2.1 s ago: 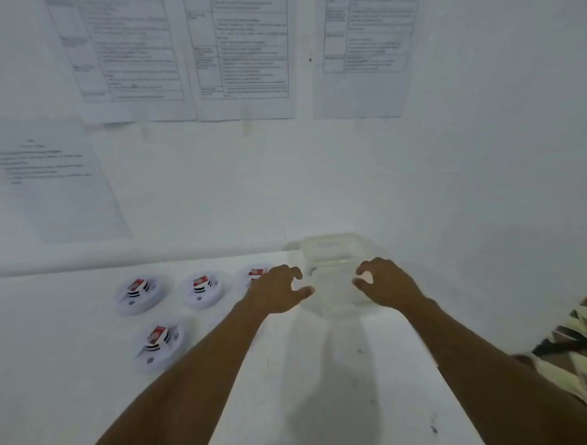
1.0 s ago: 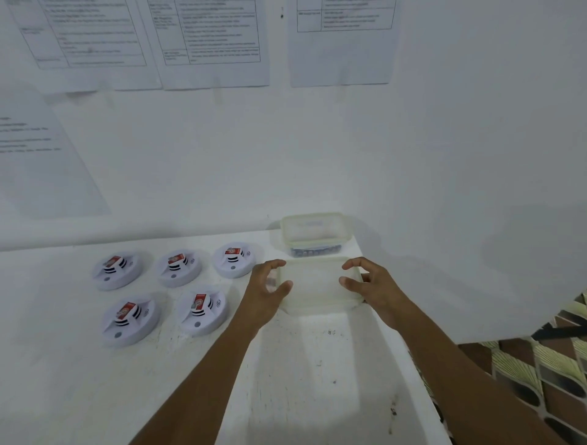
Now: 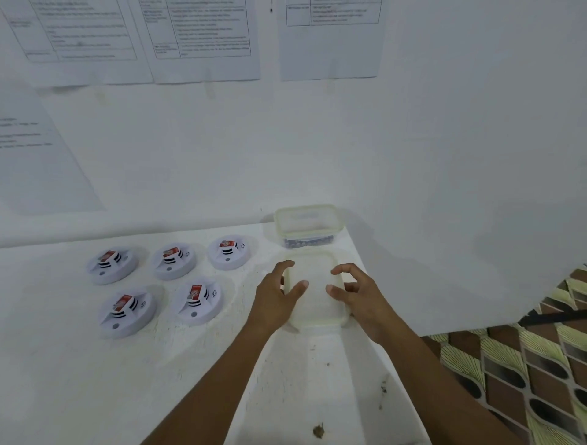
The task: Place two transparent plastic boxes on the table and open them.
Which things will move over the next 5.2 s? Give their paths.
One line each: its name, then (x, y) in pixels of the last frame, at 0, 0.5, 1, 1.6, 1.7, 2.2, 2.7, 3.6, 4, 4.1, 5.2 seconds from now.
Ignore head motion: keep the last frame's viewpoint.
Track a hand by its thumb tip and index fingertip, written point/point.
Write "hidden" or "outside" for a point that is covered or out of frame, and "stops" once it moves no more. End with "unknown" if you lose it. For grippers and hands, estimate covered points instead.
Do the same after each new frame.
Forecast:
large clear plastic box: (316, 294) (317, 298) (313, 301) (316, 306) (308, 308) (308, 308) (308, 308) (269, 276) (261, 263) (291, 280) (308, 279)
large clear lid with green seal: (316, 287) (317, 290) (314, 288) (316, 291) (318, 291) (309, 277) (306, 254) (345, 277) (320, 293) (313, 294) (310, 291)
left hand: (306, 277)/(294, 260) (309, 276)/(302, 264) (296, 293)/(268, 270) (276, 286)/(255, 268) (278, 289)/(260, 270) (268, 272)/(256, 246) (254, 243)/(251, 225) (257, 291)/(222, 234) (255, 288)/(214, 232) (280, 307)/(245, 243) (297, 293)/(265, 254)
right hand: (326, 286)/(331, 275) (326, 285)/(334, 276) (327, 273)/(347, 248) (348, 278)/(361, 254) (348, 277)/(361, 252) (343, 256)/(355, 234) (362, 238)/(357, 229) (382, 286)/(394, 258) (356, 294)/(365, 265) (357, 288)/(359, 265) (339, 276)/(349, 258)

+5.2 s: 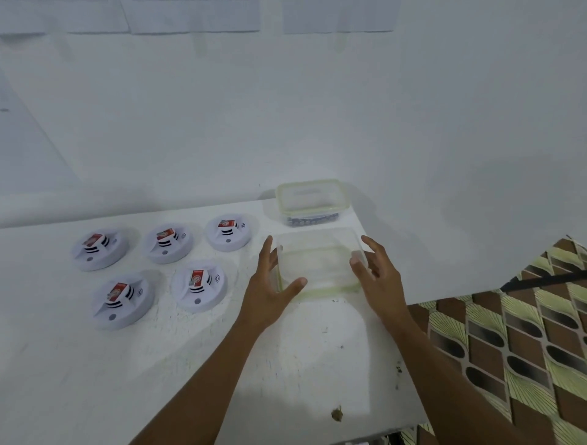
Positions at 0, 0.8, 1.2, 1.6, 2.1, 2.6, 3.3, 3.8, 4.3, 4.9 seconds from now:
small clear lid with green seal: (313, 197) (315, 195) (312, 197) (313, 194) (304, 197) (306, 197) (308, 187) (310, 185) (313, 180) (349, 188)
left hand: (309, 277)/(271, 235) (294, 199)/(280, 188) (291, 209)/(266, 187) (302, 204)/(286, 173) (301, 185)/(280, 172) (304, 188)/(283, 166) (286, 188)/(266, 178) (274, 187)/(261, 168) (269, 173)/(258, 160) (303, 213)/(274, 171)
right hand: (353, 257)/(361, 238) (338, 191)/(341, 183) (337, 198)/(342, 181) (338, 186)/(356, 177) (317, 202)/(332, 180) (305, 189)/(323, 159) (321, 193)/(351, 160) (332, 185)/(349, 151) (354, 171)/(358, 161) (379, 184)/(382, 167)

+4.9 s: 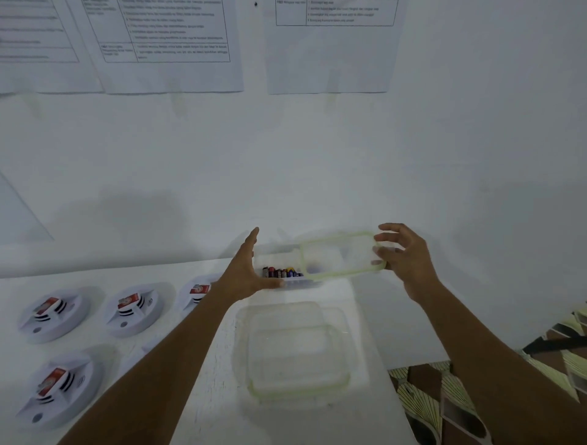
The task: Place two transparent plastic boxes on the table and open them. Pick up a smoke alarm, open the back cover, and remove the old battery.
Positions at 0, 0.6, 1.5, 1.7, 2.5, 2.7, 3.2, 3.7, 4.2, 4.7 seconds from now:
large clear plastic box: (297, 348) (297, 348) (297, 348) (297, 348) (302, 350) (303, 348) (309, 323) (301, 325) stops
large clear lid with green seal: (298, 363) (298, 363) (298, 363) (298, 363) (303, 362) (303, 360) (309, 333) stops
small clear plastic battery box: (293, 267) (277, 252) (299, 269) (297, 266) stops
small clear lid with green seal: (340, 255) (323, 275) (298, 276) stops
round white smoke alarm: (144, 365) (144, 365) (144, 365) (144, 365) (144, 365) (144, 365) (144, 365) (162, 372) (136, 382) (151, 381)
left hand: (287, 282)/(258, 230) (270, 274)/(241, 221) (277, 279)/(260, 252) (275, 273)/(260, 249) (264, 368)/(252, 326) (265, 364)/(253, 322) (279, 334)/(264, 298) (183, 399)/(170, 341) (121, 414)/(123, 336) (138, 432)/(138, 342)
right hand: (375, 251)/(378, 232) (358, 268)/(360, 245) (329, 272)/(333, 252) (327, 268)/(330, 249) (352, 348)/(350, 329) (352, 347)/(349, 326) (355, 316)/(352, 300) (265, 354)/(259, 329) (151, 401)/(153, 363) (156, 392)/(169, 359)

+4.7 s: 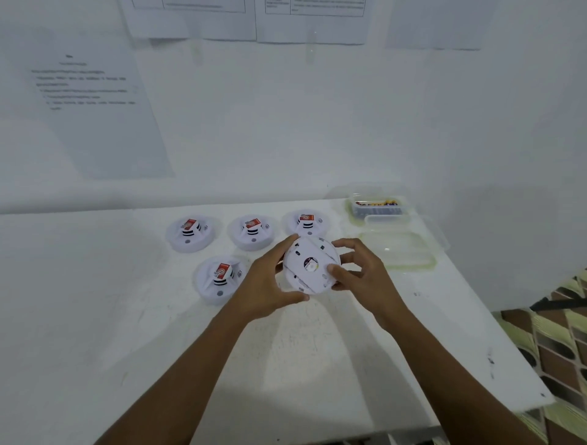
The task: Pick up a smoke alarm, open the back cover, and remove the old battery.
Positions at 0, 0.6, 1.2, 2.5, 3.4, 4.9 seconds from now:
round white smoke alarm: (311, 265) (303, 259) (296, 253) (295, 254) (297, 260) (314, 247)
white smoke alarm back cover: (311, 264) (305, 257) (299, 250) (302, 248) (326, 283) (326, 283)
red battery: hidden hidden hidden hidden (295, 244) (317, 228)
left hand: (310, 295)/(299, 237) (316, 290)/(295, 228) (307, 279)/(292, 233) (309, 283)/(293, 229) (305, 293)/(296, 232) (335, 269)/(315, 213)
right hand: (327, 266)/(331, 246) (322, 260)/(322, 244) (290, 261)/(302, 227) (298, 265)/(298, 225) (312, 251)/(310, 239) (314, 228)/(322, 225)

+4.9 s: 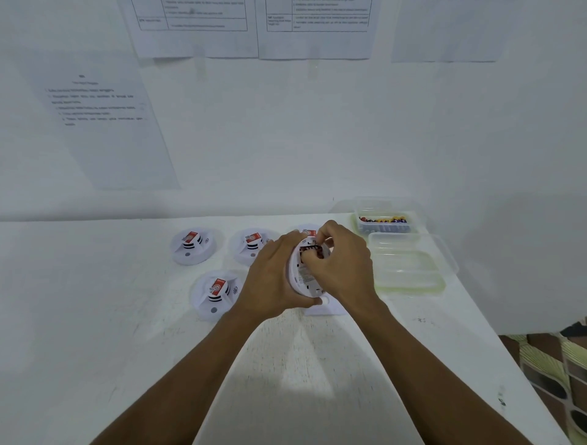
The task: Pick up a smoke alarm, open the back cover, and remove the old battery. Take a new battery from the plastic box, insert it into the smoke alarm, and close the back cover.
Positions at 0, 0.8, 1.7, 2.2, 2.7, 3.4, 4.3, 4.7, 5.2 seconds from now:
round white smoke alarm: (309, 268) (320, 262) (348, 255) (346, 252) (334, 250) (345, 251) (346, 231) stops
red battery: (311, 250) (323, 249) (379, 262) hidden hidden (379, 262) stops
red battery: hidden hidden (346, 246) (345, 244) (332, 242) (395, 262) (384, 264) stops
left hand: (328, 293)/(310, 232) (339, 288)/(320, 233) (365, 284)/(339, 230) (366, 273)/(342, 229) (353, 267)/(325, 227) (363, 280)/(336, 219) (364, 255)/(337, 210) (363, 249)/(337, 208) (367, 254)/(344, 204)
right hand: (309, 248)/(317, 245) (316, 251)/(314, 243) (386, 253)/(384, 252) (363, 245)/(355, 241) (347, 237)/(348, 241) (393, 253)/(391, 250) (366, 215)/(364, 213) (365, 222)/(366, 217) (380, 194)/(379, 190)

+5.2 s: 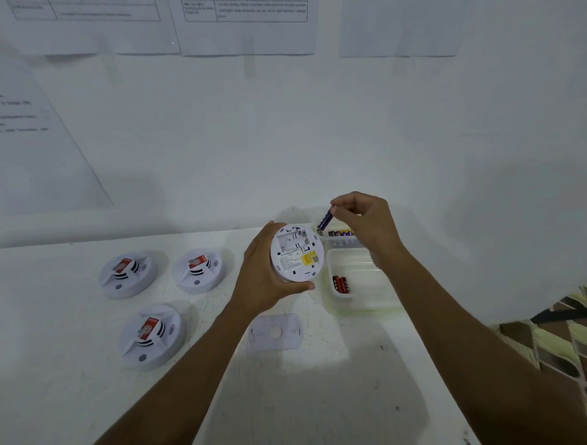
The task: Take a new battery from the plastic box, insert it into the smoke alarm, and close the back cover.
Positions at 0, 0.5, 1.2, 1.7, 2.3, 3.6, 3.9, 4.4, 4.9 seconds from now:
round white smoke alarm: (296, 252) (292, 255) (282, 248) (280, 250) (280, 251) (221, 318) (208, 326) (225, 332) (231, 326)
white smoke alarm back cover: (275, 332) (275, 332) (275, 332) (275, 332) (275, 332) (275, 332) (275, 337) (262, 321) (242, 311)
blue and red battery: (326, 220) (292, 246) (279, 240) (278, 243) (278, 243) (220, 308) (207, 317) (221, 323) hidden
black battery: hidden hidden hidden hidden (312, 219) (217, 299) (205, 307) (218, 313) hidden
left hand: (318, 283)/(291, 225) (316, 281)/(285, 228) (299, 277)/(275, 222) (297, 275)/(274, 225) (299, 279)/(274, 225) (236, 354)/(214, 284) (225, 364)/(202, 291) (244, 369)/(222, 294) (255, 356)/(228, 288)
right hand: (334, 209)/(333, 205) (307, 241)/(306, 240) (334, 223)/(327, 219) (321, 235)/(321, 233) (317, 211)/(315, 206) (276, 309)/(272, 290) (267, 357)/(262, 312) (270, 309)/(274, 292) (222, 332)/(242, 304)

